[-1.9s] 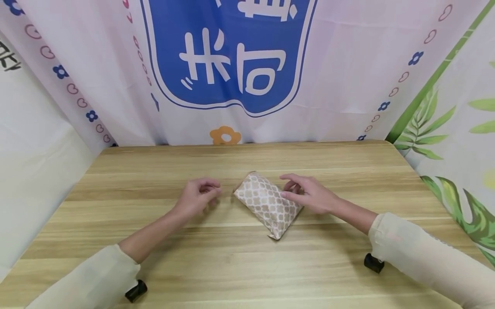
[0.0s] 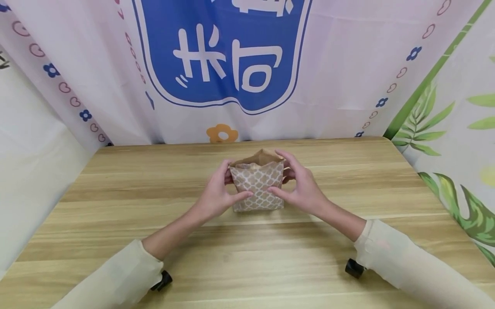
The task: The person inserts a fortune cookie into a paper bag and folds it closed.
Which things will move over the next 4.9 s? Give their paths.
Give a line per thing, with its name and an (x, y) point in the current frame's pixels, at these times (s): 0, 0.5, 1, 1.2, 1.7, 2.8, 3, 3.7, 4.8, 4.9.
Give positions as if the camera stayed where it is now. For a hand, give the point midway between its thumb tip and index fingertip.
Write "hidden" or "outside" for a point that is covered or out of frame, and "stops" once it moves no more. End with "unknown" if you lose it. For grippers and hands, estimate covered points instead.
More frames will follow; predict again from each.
left hand: (241, 179) (237, 176) (237, 179) (238, 179) (240, 182) (247, 165) stops
right hand: (265, 170) (268, 170) (266, 175) (266, 175) (264, 178) (260, 161) (261, 159) (261, 170) stops

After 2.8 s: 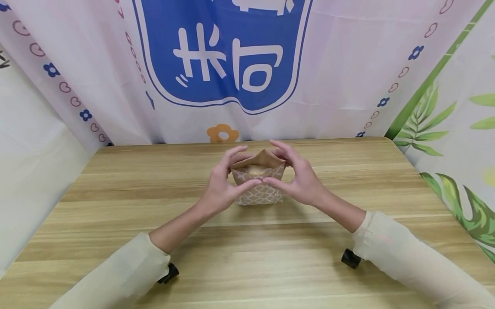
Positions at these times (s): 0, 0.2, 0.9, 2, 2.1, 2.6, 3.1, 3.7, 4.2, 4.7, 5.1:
right hand: (261, 161) (261, 159) (261, 170) (263, 173) (263, 172) (263, 159) (262, 164) (263, 172) (268, 173) (266, 163) (265, 167)

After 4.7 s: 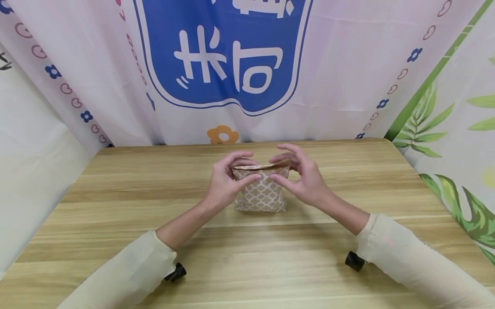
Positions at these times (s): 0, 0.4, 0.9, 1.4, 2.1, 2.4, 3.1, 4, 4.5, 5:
brown paper bag with white lattice pattern: (261, 189) (262, 190) (262, 192) (262, 195) (261, 196) (261, 197) (259, 200) (261, 202) stops
left hand: (250, 166) (249, 166) (249, 166) (249, 166) (247, 167) (247, 167) (245, 167) (243, 169) (242, 173) (239, 176)

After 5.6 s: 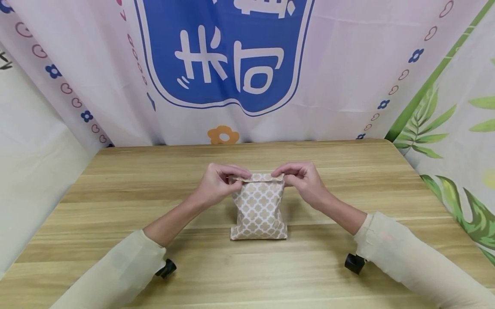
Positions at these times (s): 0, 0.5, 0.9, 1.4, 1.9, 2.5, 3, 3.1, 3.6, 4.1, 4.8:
left hand: (238, 181) (241, 179) (248, 175) (256, 178) (262, 178) (264, 178) (263, 179) (261, 179) (256, 177) (253, 177) (245, 175)

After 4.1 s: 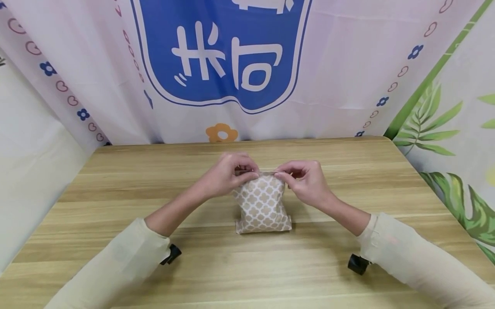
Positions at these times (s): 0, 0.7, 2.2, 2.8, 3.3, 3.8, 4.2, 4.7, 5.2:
left hand: (251, 175) (244, 174) (235, 172) (258, 171) (267, 174) (265, 175) (258, 176) (252, 177) (248, 178)

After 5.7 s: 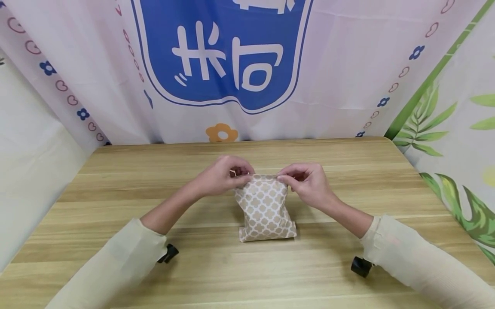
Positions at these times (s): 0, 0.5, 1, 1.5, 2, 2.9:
brown paper bag with white lattice pattern: (264, 209) (264, 207) (265, 209) (263, 211) (260, 219) hidden
left hand: (245, 179) (241, 177) (238, 178) (236, 180) (236, 187) unknown
right hand: (271, 177) (272, 177) (272, 178) (272, 180) (271, 189) unknown

